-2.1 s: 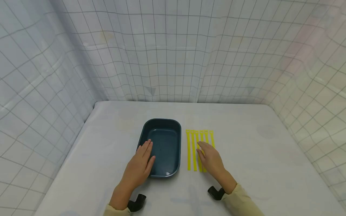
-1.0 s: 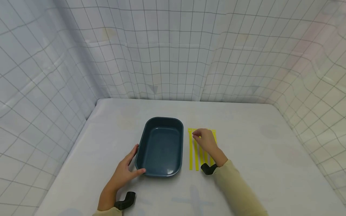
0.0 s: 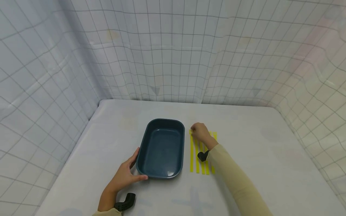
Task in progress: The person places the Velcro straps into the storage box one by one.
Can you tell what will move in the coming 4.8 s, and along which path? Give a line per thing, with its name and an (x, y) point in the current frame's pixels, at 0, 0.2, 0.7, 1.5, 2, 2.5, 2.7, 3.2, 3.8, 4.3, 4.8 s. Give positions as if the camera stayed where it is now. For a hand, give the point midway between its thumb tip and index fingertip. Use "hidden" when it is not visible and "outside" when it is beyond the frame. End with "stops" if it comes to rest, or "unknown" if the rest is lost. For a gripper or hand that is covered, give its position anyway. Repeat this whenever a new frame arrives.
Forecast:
yellow Velcro strap: (192, 151) (192, 152) (192, 152) (193, 151) (194, 151) (194, 152) (195, 153) (196, 150) (191, 133) (177, 140) (167, 147)
right hand: (186, 131) (186, 131) (185, 131) (189, 129) (191, 130) (191, 133) (192, 134) (194, 131) (190, 116) (178, 121) (167, 129)

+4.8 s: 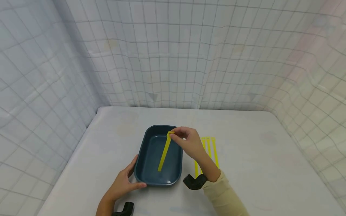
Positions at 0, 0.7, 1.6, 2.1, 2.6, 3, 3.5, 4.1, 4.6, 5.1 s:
yellow Velcro strap: (165, 152) (157, 154) (151, 152) (151, 152) (150, 154) (149, 155) stops
right hand: (165, 134) (157, 137) (153, 133) (152, 132) (150, 134) (149, 134) (147, 135) stops

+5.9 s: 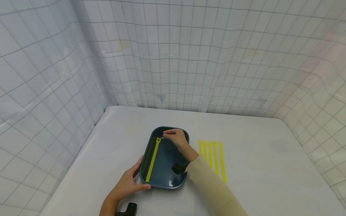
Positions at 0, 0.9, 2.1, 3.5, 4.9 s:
yellow Velcro strap: (201, 151) (201, 151) (201, 151) (201, 151) (205, 164)
right hand: (158, 134) (178, 131) (195, 137) (195, 141) (195, 141)

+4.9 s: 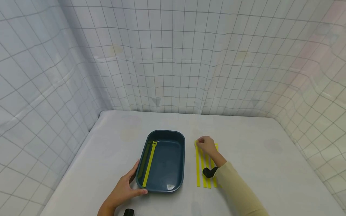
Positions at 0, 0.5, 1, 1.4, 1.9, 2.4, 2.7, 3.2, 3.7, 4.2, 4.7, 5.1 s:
yellow Velcro strap: (198, 164) (198, 163) (198, 163) (198, 163) (199, 163) (199, 163) (201, 163) (202, 164) (202, 163) (197, 150) (188, 146) (175, 151)
right hand: (191, 142) (194, 141) (193, 142) (195, 142) (195, 141) (196, 142) (197, 143) (198, 144) (200, 143) (197, 131) (190, 128) (176, 131)

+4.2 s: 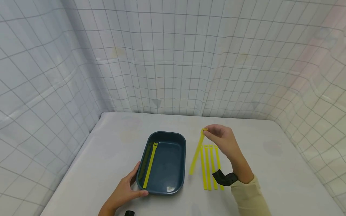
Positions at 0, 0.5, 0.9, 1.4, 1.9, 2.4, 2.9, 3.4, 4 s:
yellow Velcro strap: (198, 151) (189, 148) (176, 153) (167, 154) (160, 160) (155, 166) stops
right hand: (198, 132) (191, 129) (177, 132) (167, 135) (160, 141) (155, 146) (155, 145) stops

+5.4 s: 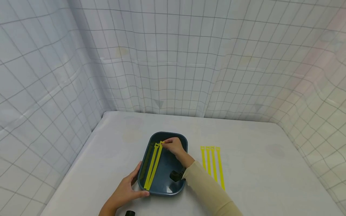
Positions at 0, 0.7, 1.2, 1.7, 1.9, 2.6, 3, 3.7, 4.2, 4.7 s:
right hand: (157, 144) (158, 145) (159, 144) (159, 144) (157, 142) (169, 138) (181, 137) (193, 140) (197, 143) (199, 147)

